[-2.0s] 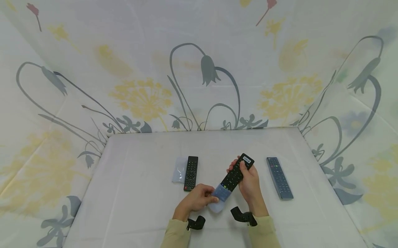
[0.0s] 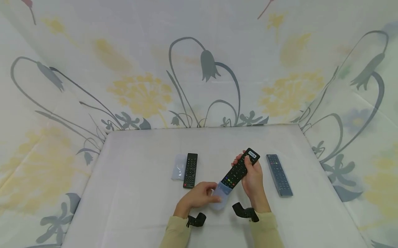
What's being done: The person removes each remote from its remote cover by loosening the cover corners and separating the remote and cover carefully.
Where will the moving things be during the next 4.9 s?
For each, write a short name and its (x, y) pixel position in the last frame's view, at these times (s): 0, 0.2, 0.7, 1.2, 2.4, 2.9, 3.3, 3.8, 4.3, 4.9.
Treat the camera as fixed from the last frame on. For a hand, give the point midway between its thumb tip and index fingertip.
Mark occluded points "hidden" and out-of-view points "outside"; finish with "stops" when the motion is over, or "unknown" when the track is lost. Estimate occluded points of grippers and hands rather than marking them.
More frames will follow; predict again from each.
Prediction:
black remote with white label: (238, 172) (236, 169) (227, 165) (232, 164) (241, 164) (237, 169) (236, 172) (233, 174) (227, 174) (221, 171)
translucent pale blue remote cover: (220, 196) (219, 195) (221, 196) (219, 195) (208, 191) (207, 184) (207, 178) (203, 170) stops
left hand: (222, 196) (226, 189) (230, 189) (229, 191) (213, 183) (209, 174) (207, 169) (204, 161) stops
right hand: (245, 152) (241, 150) (229, 157) (235, 154) (243, 155) (239, 160) (238, 163) (236, 166) (231, 166) (225, 164)

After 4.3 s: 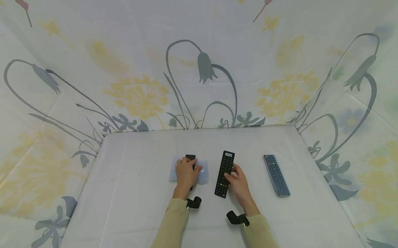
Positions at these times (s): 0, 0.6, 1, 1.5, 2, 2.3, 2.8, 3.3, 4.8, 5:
black remote with white label: (225, 174) (219, 172) (216, 172) (213, 172) stops
long black remote: (277, 176) (277, 176) (277, 176) (277, 176) (277, 176) (277, 176) (275, 172) (277, 173) (263, 175) (252, 175)
translucent pale blue remote cover: (277, 176) (277, 176) (277, 176) (277, 176) (277, 176) (277, 176) (275, 172) (277, 173) (263, 175) (252, 175)
left hand: (201, 162) (200, 161) (201, 163) (202, 168) (202, 169) stops
right hand: (228, 167) (223, 165) (220, 166) (219, 168) (225, 169) (243, 163) (276, 164) (278, 173) (263, 173) (253, 172)

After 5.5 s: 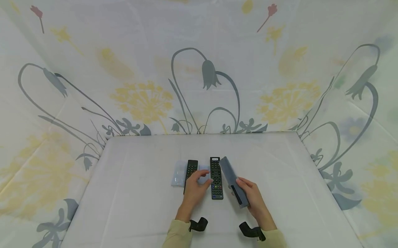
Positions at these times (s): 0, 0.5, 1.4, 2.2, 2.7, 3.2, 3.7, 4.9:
long black remote: (234, 182) (224, 187) (218, 179) (219, 186) (216, 189) (210, 188) stops
translucent pale blue remote cover: (234, 182) (224, 187) (218, 177) (219, 187) (216, 192) (209, 191) stops
left hand: (213, 175) (224, 181) (219, 175) (221, 184) (216, 180) (211, 177) (210, 175) (209, 173)
right hand: (237, 178) (225, 181) (229, 176) (226, 178) (219, 182) (212, 180) (211, 176) (212, 174)

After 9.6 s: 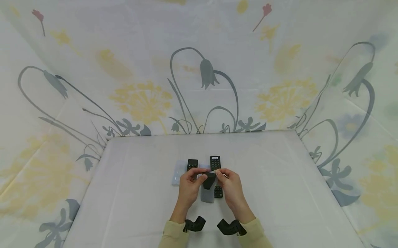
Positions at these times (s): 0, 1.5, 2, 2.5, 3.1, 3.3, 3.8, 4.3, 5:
left hand: (209, 173) (204, 180) (203, 180) (202, 182) (200, 180) (202, 179) (202, 181) (201, 183) (201, 187)
right hand: (216, 171) (216, 176) (215, 180) (215, 179) (211, 184) (214, 183) (215, 180) (215, 182) (215, 186)

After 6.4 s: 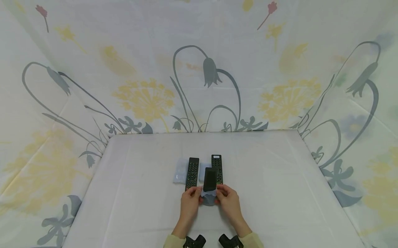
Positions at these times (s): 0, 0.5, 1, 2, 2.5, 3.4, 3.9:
long black remote: (210, 186) (208, 186) (207, 186) (208, 186) (208, 185) (206, 178) (205, 177)

